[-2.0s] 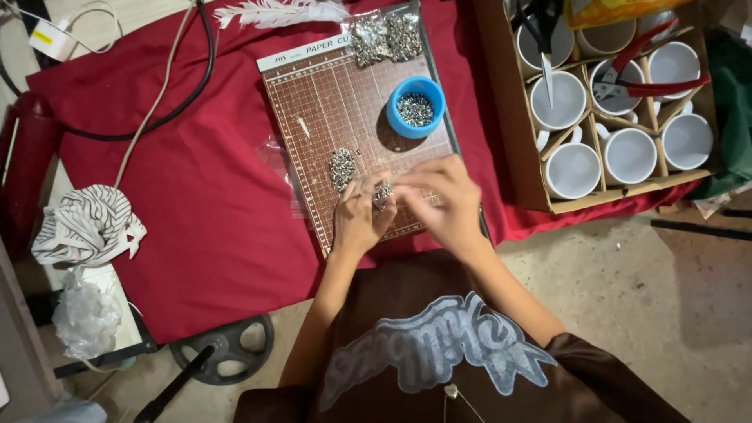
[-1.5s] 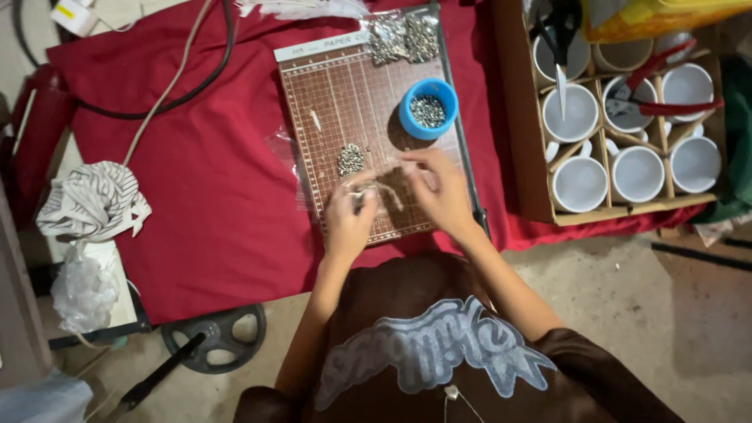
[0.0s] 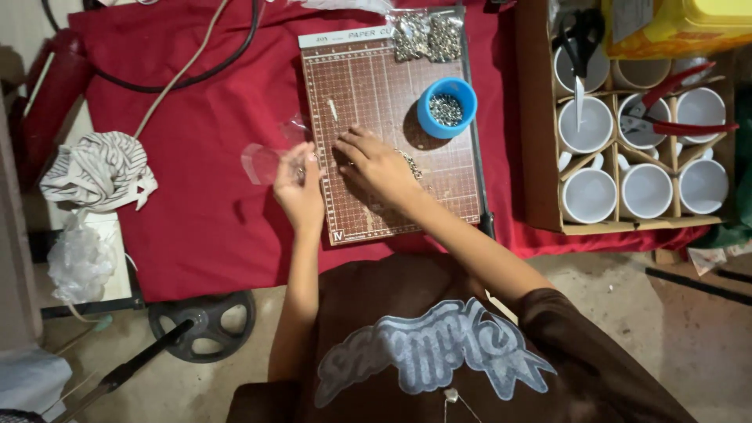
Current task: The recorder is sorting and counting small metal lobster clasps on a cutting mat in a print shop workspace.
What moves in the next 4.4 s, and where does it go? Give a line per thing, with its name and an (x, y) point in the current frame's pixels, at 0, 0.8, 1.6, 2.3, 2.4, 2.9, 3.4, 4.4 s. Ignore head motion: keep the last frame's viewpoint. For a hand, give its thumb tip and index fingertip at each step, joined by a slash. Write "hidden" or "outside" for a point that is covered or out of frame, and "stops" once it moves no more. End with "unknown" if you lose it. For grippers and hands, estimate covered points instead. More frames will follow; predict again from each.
small clear plastic bag of clasps: (294, 169) (369, 152) stops
left hand: (309, 155)/(307, 144) (380, 148)/(376, 133) (386, 149)/(380, 136) (382, 149)/(375, 131) (389, 150)/(375, 129) (385, 149)/(376, 132) stops
right hand: (343, 170)/(339, 141) (388, 161)/(388, 143) (411, 180)/(417, 161) (405, 156)/(404, 137) (384, 153)/(380, 130) (419, 188)/(418, 180) (413, 184)/(418, 178) (404, 178)/(405, 171)

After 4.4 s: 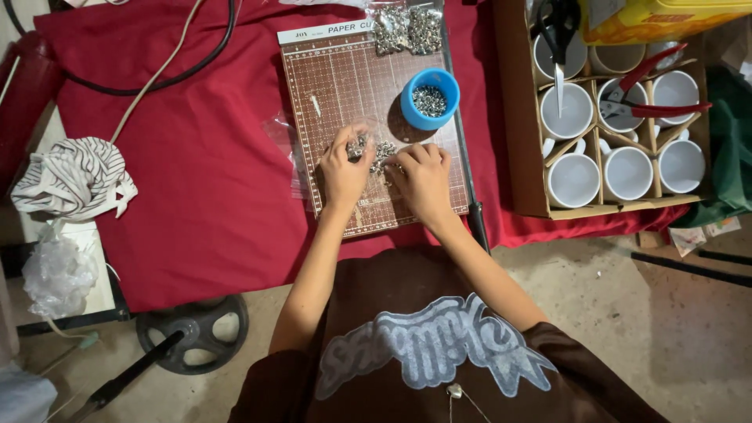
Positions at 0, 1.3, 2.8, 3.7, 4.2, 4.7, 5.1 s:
pile of loose metal lobster clasps: (385, 160) (385, 169) (385, 169) (378, 170) (381, 177) (386, 171) (386, 171)
right hand: (390, 171)/(390, 163) (380, 143)/(386, 131) (382, 136)/(374, 126) (379, 187)/(377, 155) (386, 172)/(378, 165) (355, 132)/(350, 115) (354, 127)/(352, 104)

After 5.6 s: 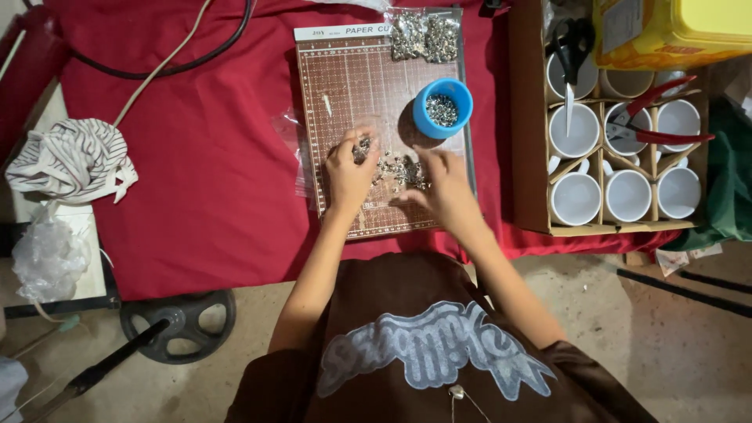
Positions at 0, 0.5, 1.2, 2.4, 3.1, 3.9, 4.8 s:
small clear plastic bag of clasps: (362, 146) (363, 145) (365, 148) (363, 145) (342, 144) (346, 145) (351, 147)
pile of loose metal lobster clasps: (404, 173) (388, 170) (399, 173) stops
left hand: (375, 144)/(370, 135) (376, 143)/(369, 132) (381, 146)/(368, 136) (379, 138)/(369, 128) (357, 136)/(350, 128) (361, 139)/(353, 129) (366, 140)/(362, 132)
right hand: (401, 194)/(420, 147) (403, 179)/(398, 164) (382, 137)/(375, 118) (380, 119)/(386, 108) (375, 160)/(374, 134) (379, 184)/(376, 168) (387, 174)/(399, 167)

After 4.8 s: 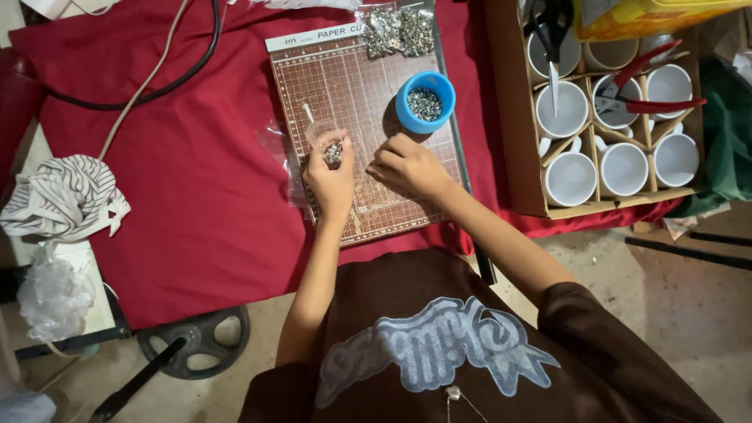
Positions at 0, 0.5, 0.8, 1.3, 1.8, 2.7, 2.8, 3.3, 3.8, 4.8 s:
small clear plastic bag of clasps: (331, 149) (340, 152) (350, 155) (351, 155) (348, 156) (339, 153) (339, 153) (335, 152) (337, 148) (331, 139)
pile of loose metal lobster clasps: (379, 171) (379, 171) (379, 171) hidden hidden (387, 167) (387, 166) (393, 162) (399, 158) (391, 159)
left hand: (345, 140)/(340, 133) (355, 148)/(347, 138) (361, 151)/(353, 131) (364, 145)/(346, 129) (365, 150)/(349, 131) (353, 150)/(342, 135) (353, 147)/(337, 127) (350, 142)/(334, 123) (350, 141)/(335, 121) (355, 149)/(337, 117)
right hand: (371, 172)/(381, 163) (363, 150)/(379, 153) (364, 120)/(388, 132) (331, 126)/(368, 126) (309, 125)/(349, 127) (381, 183)/(391, 151) (378, 188)/(393, 144) (370, 174)/(362, 155) (402, 167)/(417, 133) (403, 173)/(388, 162)

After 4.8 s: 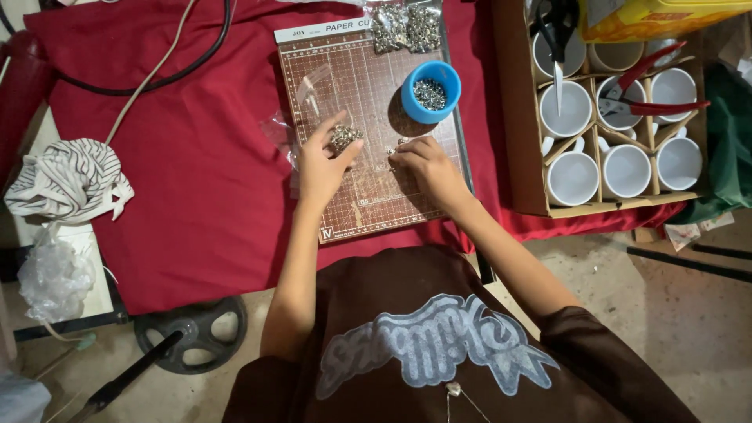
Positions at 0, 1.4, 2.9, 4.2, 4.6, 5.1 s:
small clear plastic bag of clasps: (337, 132) (352, 136) (345, 134) (355, 143) stops
left hand: (361, 142)/(345, 110) (368, 149)/(355, 121) (361, 147)/(347, 124) (366, 152)/(354, 131) (366, 153)/(354, 130) (365, 154)/(352, 136)
right hand: (408, 168)/(393, 156) (399, 158)/(394, 131) (393, 179)/(415, 133) (340, 107)/(366, 104) (336, 122)/(370, 108) (332, 89)/(364, 98)

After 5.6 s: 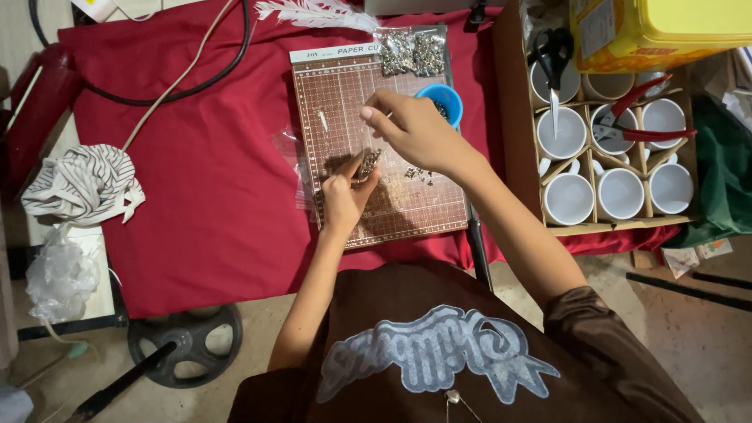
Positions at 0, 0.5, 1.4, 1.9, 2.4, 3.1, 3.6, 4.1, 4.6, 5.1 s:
small clear plastic bag of clasps: (368, 160) (367, 162) (369, 159) (369, 162) (364, 163) (366, 164) (367, 163) (368, 163) (367, 162) (353, 146)
right hand: (363, 112)/(371, 119) (416, 165)/(418, 148) (417, 176)/(408, 168) (381, 134)/(376, 125) (393, 135)/(388, 118) (413, 172)/(402, 146) (415, 187)/(403, 172) (419, 162)/(417, 156) (377, 138)/(372, 129) (405, 152)/(408, 133)

